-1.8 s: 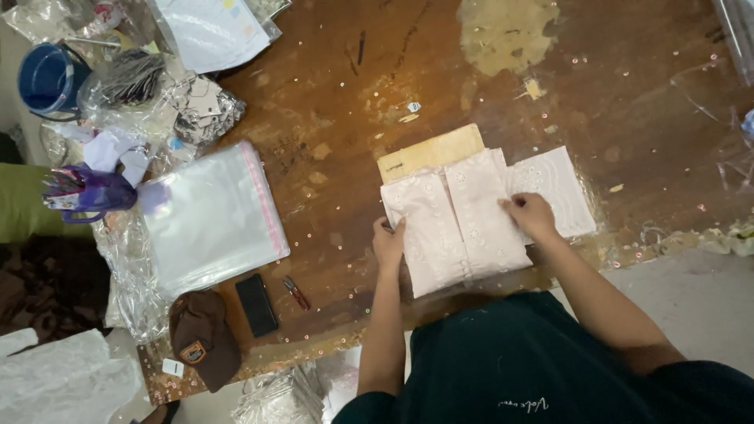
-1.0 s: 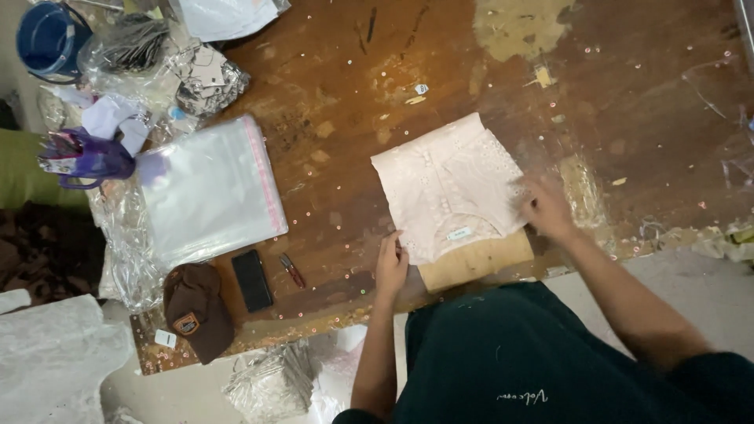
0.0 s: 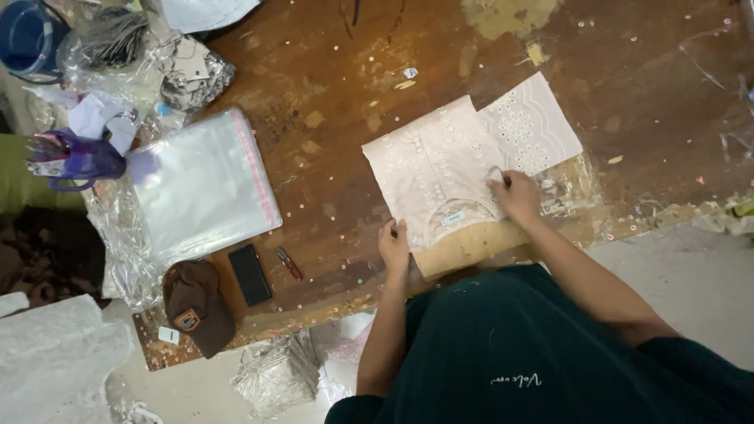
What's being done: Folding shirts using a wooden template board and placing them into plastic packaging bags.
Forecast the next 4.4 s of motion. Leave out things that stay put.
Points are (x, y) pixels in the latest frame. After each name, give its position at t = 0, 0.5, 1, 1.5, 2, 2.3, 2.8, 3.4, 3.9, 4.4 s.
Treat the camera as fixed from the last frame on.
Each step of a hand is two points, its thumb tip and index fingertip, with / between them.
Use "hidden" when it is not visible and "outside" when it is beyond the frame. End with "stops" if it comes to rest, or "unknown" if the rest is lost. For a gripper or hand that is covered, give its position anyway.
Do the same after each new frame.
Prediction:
pale pink embroidered shirt: (441, 172) (439, 170) (438, 173) (437, 173) (451, 154) (454, 141) (440, 179) (430, 210) (414, 191) (387, 209)
wooden template board: (469, 247) (469, 247) (469, 247) (469, 247) (508, 207) (546, 221) (597, 147) (552, 75) stops
left hand: (402, 222)/(396, 221) (404, 217)/(396, 215) (400, 223)/(386, 221) (400, 224)/(393, 223) (433, 210)/(427, 208) (438, 204)/(440, 207) (412, 232)/(407, 246) (403, 240)/(387, 233) (443, 222)/(438, 203) (246, 206)/(237, 203)
right hand: (488, 182)/(499, 179) (491, 176)/(494, 174) (553, 140)/(577, 128) (452, 232)/(442, 226) (504, 228)/(508, 230) (574, 272)/(572, 269) (623, 207)/(627, 203) (457, 193)/(463, 176) (404, 201)/(419, 188) (381, 204)/(395, 198)

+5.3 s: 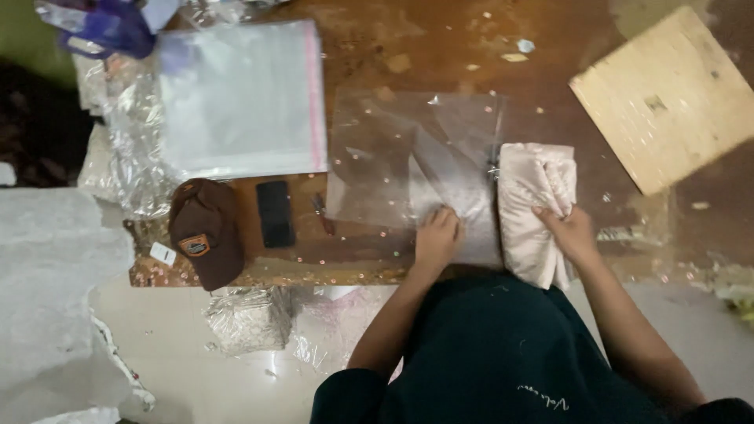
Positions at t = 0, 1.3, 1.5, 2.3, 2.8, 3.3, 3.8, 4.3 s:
pale pink embroidered shirt: (536, 210) (590, 225) (546, 197) (525, 174) (527, 197) (518, 191) (557, 174) (536, 125)
clear plastic packaging bag: (415, 165) (533, 163) (543, 175) (525, 175) (520, 186) (521, 183) (556, 168) (539, 133)
left hand: (459, 222)/(454, 225) (562, 220)/(584, 204) (620, 250)/(631, 231) (622, 292)/(633, 254) (516, 242)/(482, 219) (502, 224)/(482, 213) (547, 242)/(525, 216) (491, 237)/(470, 202)
right hand: (535, 209)/(543, 208) (589, 242)/(586, 227) (561, 232)/(570, 230) (535, 210)/(556, 168) (500, 261)/(493, 240) (555, 219)/(580, 191) (564, 259)/(560, 257) (616, 195)/(616, 199)

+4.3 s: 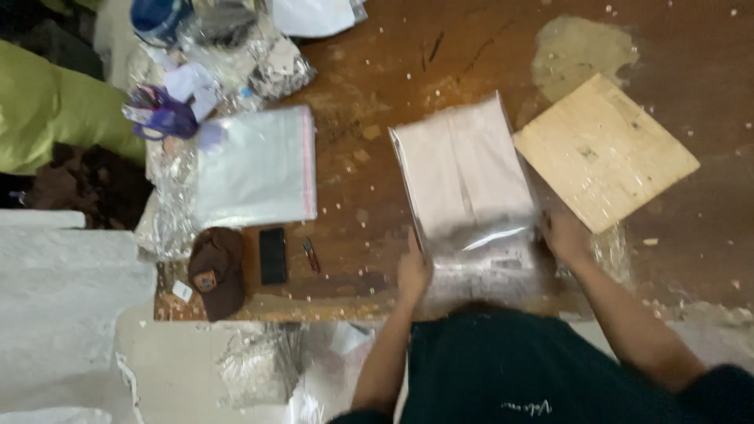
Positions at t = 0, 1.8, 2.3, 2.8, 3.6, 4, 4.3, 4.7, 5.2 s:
pale pink embroidered shirt: (464, 171) (460, 177) (463, 176) (459, 184) (463, 210) (455, 195) (446, 194) (428, 210) (290, 41)
clear plastic packaging bag: (464, 177) (458, 184) (464, 187) (459, 187) (462, 210) (457, 193) (446, 192) (428, 210) (278, 39)
left hand: (428, 263)/(409, 233) (415, 248)/(416, 256) (411, 267)/(416, 251) (420, 266)/(415, 264) (424, 257)/(417, 254) (489, 236)/(489, 215) (427, 247)/(410, 235) (448, 279)/(439, 272) (403, 257)/(403, 254)
right hand: (543, 227)/(548, 231) (706, 263)/(706, 265) (639, 255)/(639, 249) (530, 261)/(522, 252) (500, 276)/(504, 254) (458, 286)/(459, 283) (493, 258)/(498, 255) (452, 172)/(467, 169) (361, 37)/(361, 22)

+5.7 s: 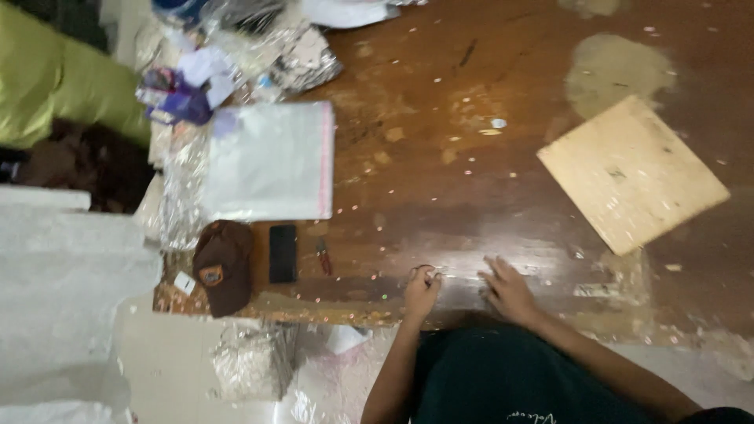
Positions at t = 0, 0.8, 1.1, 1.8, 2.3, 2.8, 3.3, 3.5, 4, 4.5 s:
pale pink embroidered shirt: (373, 24) outside outside outside outside outside outside outside hidden hidden
clear plastic packaging bag: (373, 26) outside outside outside outside outside outside outside hidden hidden
white collared shirt: hidden hidden outside outside outside outside outside outside (637, 254) (497, 234)
left hand: (437, 274)/(431, 267) outside outside outside outside outside (606, 423)/(599, 415) (574, 392)/(563, 387) (474, 320)/(472, 333) (416, 292)/(400, 276)
right hand: (484, 289)/(478, 269) outside outside outside outside outside outside outside (567, 180)/(562, 163) (533, 269)/(545, 248)

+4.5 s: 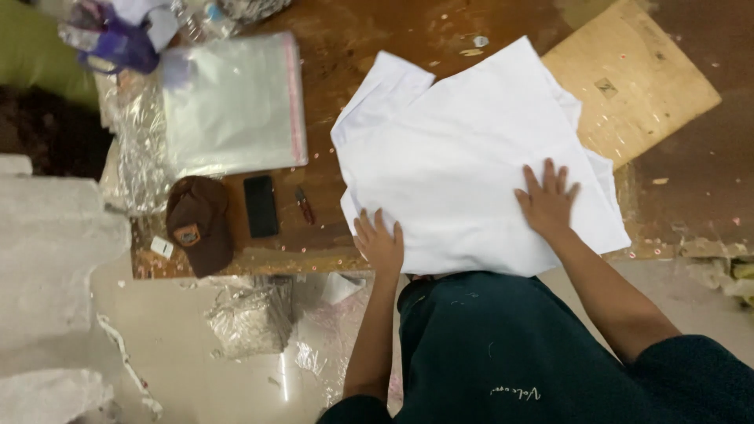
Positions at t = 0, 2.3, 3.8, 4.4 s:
wooden template board: (630, 80) (520, 54) (402, 155) (402, 155)
white collared shirt: (477, 165) (485, 180) (507, 160) (505, 165)
left hand: (396, 226)/(378, 211) (368, 224)/(353, 210) (365, 252)/(364, 253) (413, 282)/(411, 268)
right hand: (514, 190)/(525, 169) (626, 61)/(638, 59) (604, 281)/(617, 281) (564, 258)/(561, 251)

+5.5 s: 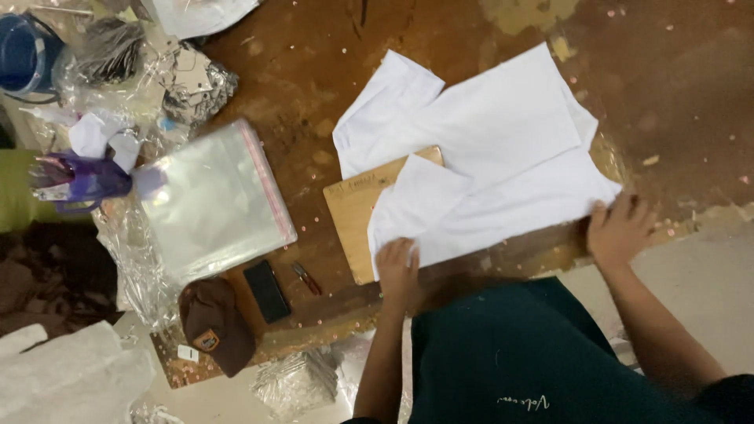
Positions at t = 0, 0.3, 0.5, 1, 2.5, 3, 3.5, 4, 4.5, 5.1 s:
wooden template board: (359, 212) (359, 212) (359, 212) (359, 212) (359, 212) (359, 212) (359, 212) (330, 218) (488, 229) (482, 233)
white collared shirt: (477, 171) (471, 145) (474, 151) (468, 190) (470, 186) (434, 204) (400, 229) (397, 229) (416, 199) (417, 191)
left hand: (418, 251)/(414, 242) (356, 122)/(332, 111) (362, 109)/(328, 97) (372, 237)/(380, 232) (585, 214)/(579, 173) (500, 246)/(499, 214) (379, 291)/(372, 294) (345, 277)/(337, 281) (433, 286)/(434, 274) (420, 257)/(412, 255)
right hand: (599, 204)/(625, 191) (537, 97)/(544, 77) (506, 73)/(504, 46) (574, 161)/(568, 145) (564, 116)/(567, 87) (469, 128)/(459, 127) (360, 206)/(335, 195) (391, 191)/(398, 174) (477, 170)/(458, 168) (475, 163)/(477, 152)

